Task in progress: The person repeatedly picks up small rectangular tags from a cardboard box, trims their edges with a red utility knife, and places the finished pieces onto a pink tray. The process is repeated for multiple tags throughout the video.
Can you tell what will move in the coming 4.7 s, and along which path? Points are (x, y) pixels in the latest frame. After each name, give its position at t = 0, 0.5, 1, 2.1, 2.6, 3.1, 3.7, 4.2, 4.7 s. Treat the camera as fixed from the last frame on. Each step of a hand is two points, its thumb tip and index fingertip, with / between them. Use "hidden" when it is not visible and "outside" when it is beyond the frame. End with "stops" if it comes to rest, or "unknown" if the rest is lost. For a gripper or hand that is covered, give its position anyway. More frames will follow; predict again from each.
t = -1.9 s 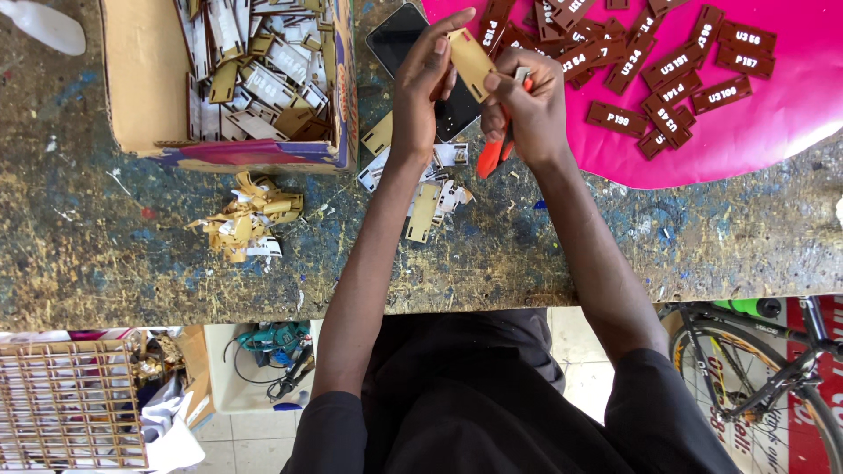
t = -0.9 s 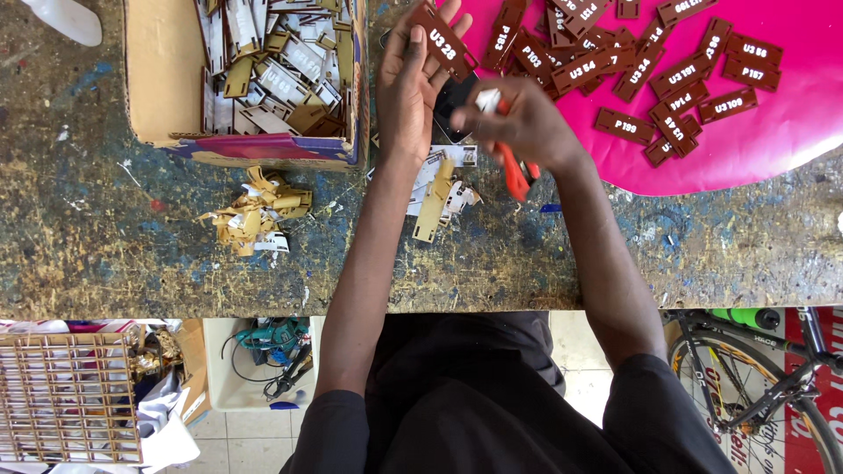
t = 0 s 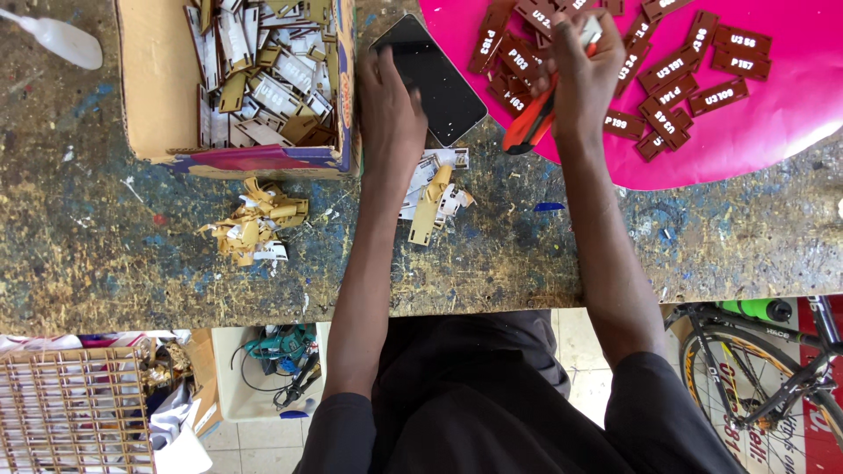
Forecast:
red utility knife: (549, 95) (543, 104) (545, 107) (502, 109) (495, 121) (510, 84) stops
brown tag marked U3 120: (424, 219) (424, 219) (449, 241) (445, 50) (418, 27) (437, 19) (445, 20) (449, 19) (453, 24)
left hand: (418, 84)/(393, 52) (432, 192)/(423, 151) (438, 249)/(428, 234) (467, 50)/(457, 54) (445, 44)/(444, 21) (453, 42)/(463, 29) (464, 46)/(470, 34) (466, 48)/(470, 37) (464, 48)/(471, 43)
right hand: (558, 23)/(563, 35) (546, 27)/(557, 48) (540, 29)/(550, 48) (488, 49)/(493, 44) (493, 66)/(475, 62) (487, 64)/(484, 75) (489, 58)/(483, 73) (485, 61)/(486, 87) (484, 61)/(488, 85)

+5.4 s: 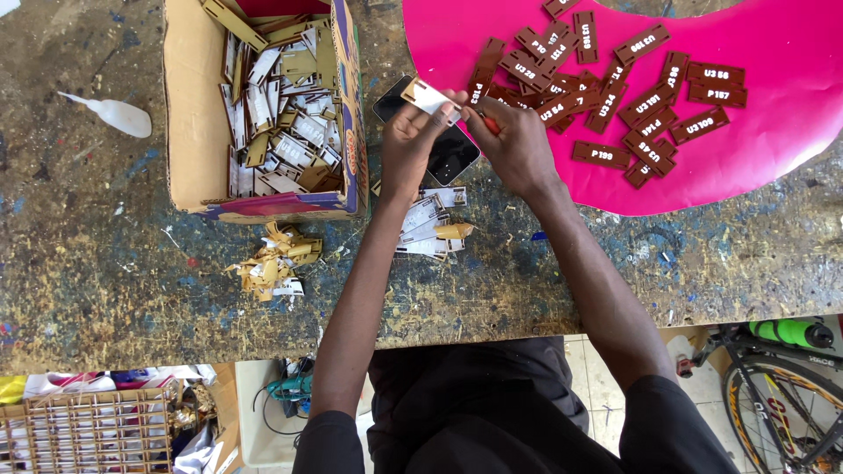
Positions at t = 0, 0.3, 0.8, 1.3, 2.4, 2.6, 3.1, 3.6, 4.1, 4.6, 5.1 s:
red utility knife: (493, 128) (491, 131) (489, 132) (481, 138) (478, 185) (459, 194) (462, 193) (475, 167) (482, 163) (488, 155) (488, 135)
brown tag marked U3 120: (431, 101) (435, 107) (433, 101) (443, 106) (409, 113) (416, 118) (412, 117) (435, 119) (442, 123) (445, 125) (448, 126)
white backing paper strip: hidden hidden hidden hidden (436, 212) (419, 211) stops
left hand: (456, 107)/(452, 87) (443, 109)/(436, 90) (432, 102)/(433, 77) (435, 103)/(445, 75) (383, 93)/(414, 78) (393, 94)/(423, 70) (400, 91)/(429, 72) (427, 99)/(453, 85) (439, 103)/(466, 92) (443, 106)/(466, 96) (444, 106)/(468, 99)
right hand: (466, 113)/(472, 126) (467, 120)/(469, 129) (451, 129)/(465, 123) (457, 135)/(455, 123) (444, 208)/(452, 211) (431, 222)/(444, 209) (435, 224)/(437, 207) (451, 121)/(451, 134) (453, 119)/(458, 135) (451, 119)/(462, 143) (455, 122)/(469, 139)

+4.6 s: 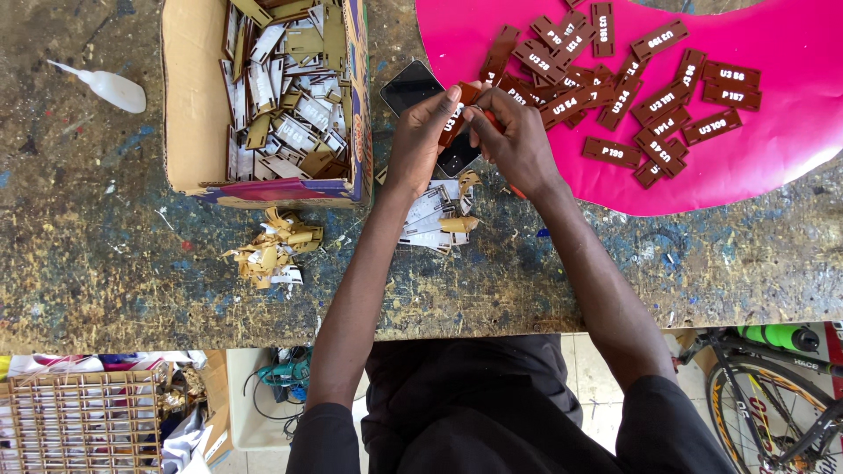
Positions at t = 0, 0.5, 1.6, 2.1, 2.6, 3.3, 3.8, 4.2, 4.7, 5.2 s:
red utility knife: (499, 147) (499, 126) (502, 168) (497, 165) stops
right hand: (463, 109)/(473, 133) (466, 112)/(480, 130) (447, 167)/(448, 164) (471, 110)/(472, 128) (468, 108)/(476, 125) (467, 111)/(472, 121) (465, 114)/(469, 123) (463, 112)/(476, 126) (467, 111)/(471, 116) (467, 110)/(467, 115)

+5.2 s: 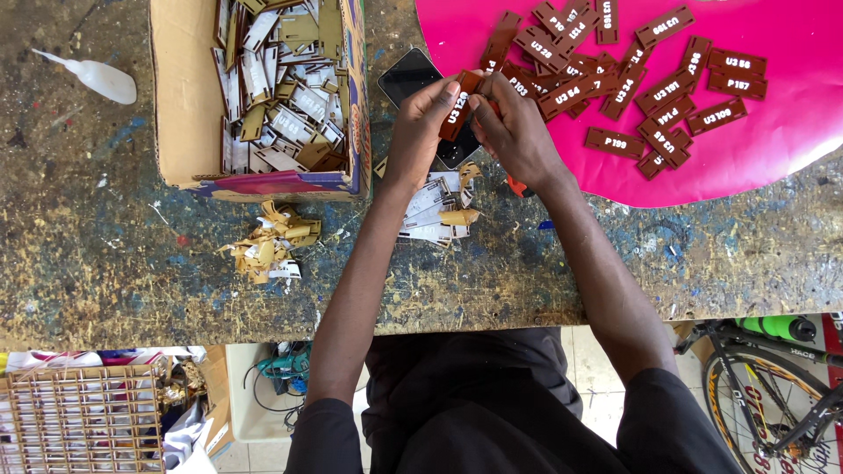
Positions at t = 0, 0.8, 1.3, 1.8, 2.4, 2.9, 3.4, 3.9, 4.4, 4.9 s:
red utility knife: (503, 151) (503, 152) (503, 154) (506, 151) (504, 151) (506, 151) (508, 151) (503, 173) (504, 179) (503, 154)
brown tag marked U3 120: (458, 107) (458, 107) (460, 108) (459, 107) (460, 107) (468, 102) (463, 91) (437, 94) stops
left hand: (457, 87)/(477, 73) (459, 88)/(479, 74) (460, 87)/(483, 77) (457, 86)/(476, 73) (459, 88)/(482, 74) (465, 126)/(484, 70) (467, 108)/(473, 60) (428, 73)/(447, 53) (409, 70)/(456, 62) (405, 71)/(458, 65)
right hand: (469, 100)/(469, 105) (470, 100)/(471, 108) (467, 100)/(481, 117) (472, 99)/(480, 116) (468, 99)/(483, 115) (473, 97)/(483, 112) (470, 103)/(472, 116) (453, 178)/(454, 179) (448, 188)/(450, 188) (457, 129)/(465, 132)

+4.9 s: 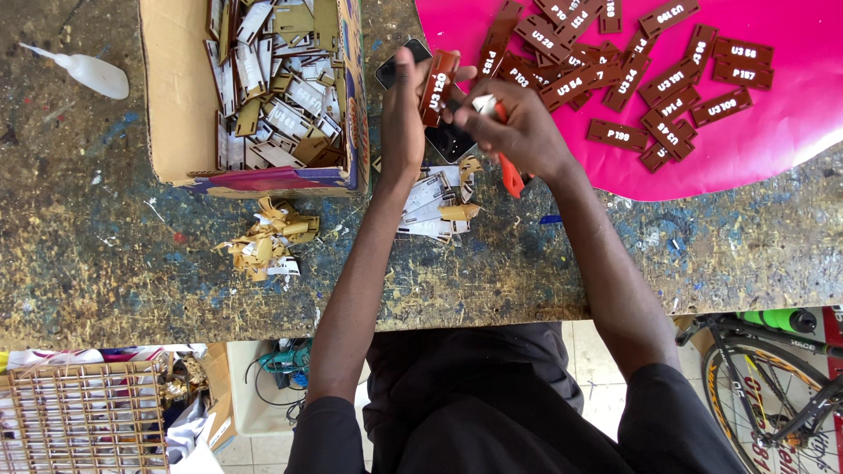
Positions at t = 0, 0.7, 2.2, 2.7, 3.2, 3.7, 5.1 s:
brown tag marked U3 120: (437, 90) (458, 92) (460, 93) (459, 93) (461, 93) (463, 91) (428, 93)
left hand: (402, 63)/(456, 56) (449, 77)/(475, 79) (452, 78)/(473, 62) (452, 79)/(474, 61) (452, 79)/(473, 62) (460, 82)/(468, 51) (425, 76)/(426, 53)
right hand: (456, 122)/(465, 125) (483, 98)/(466, 95) (468, 97)/(464, 90) (467, 99)/(462, 91) (464, 111)/(457, 105) (466, 96)/(468, 90) (463, 106)/(478, 104)

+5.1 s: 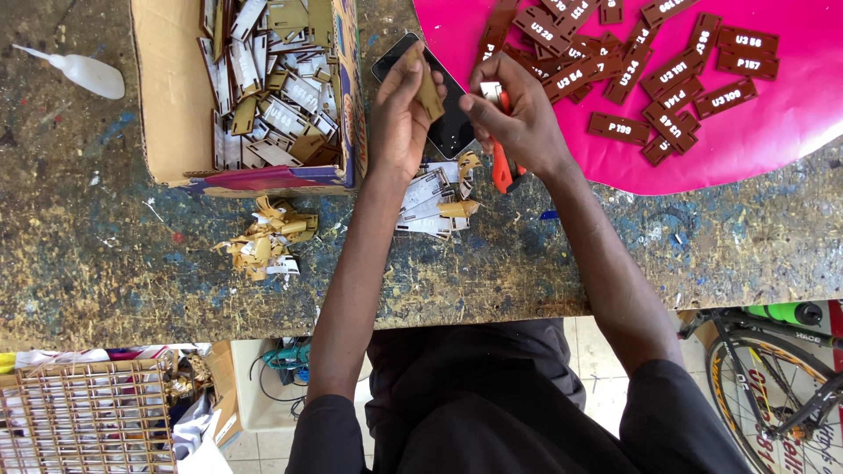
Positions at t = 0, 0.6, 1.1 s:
brown tag marked U3 120: (425, 87) (425, 61) (431, 59)
left hand: (421, 70)/(423, 46) (445, 76)/(449, 59) (456, 79)/(461, 56)
right hand: (460, 100)/(475, 97) (476, 77)/(487, 80) (474, 77)/(477, 108)

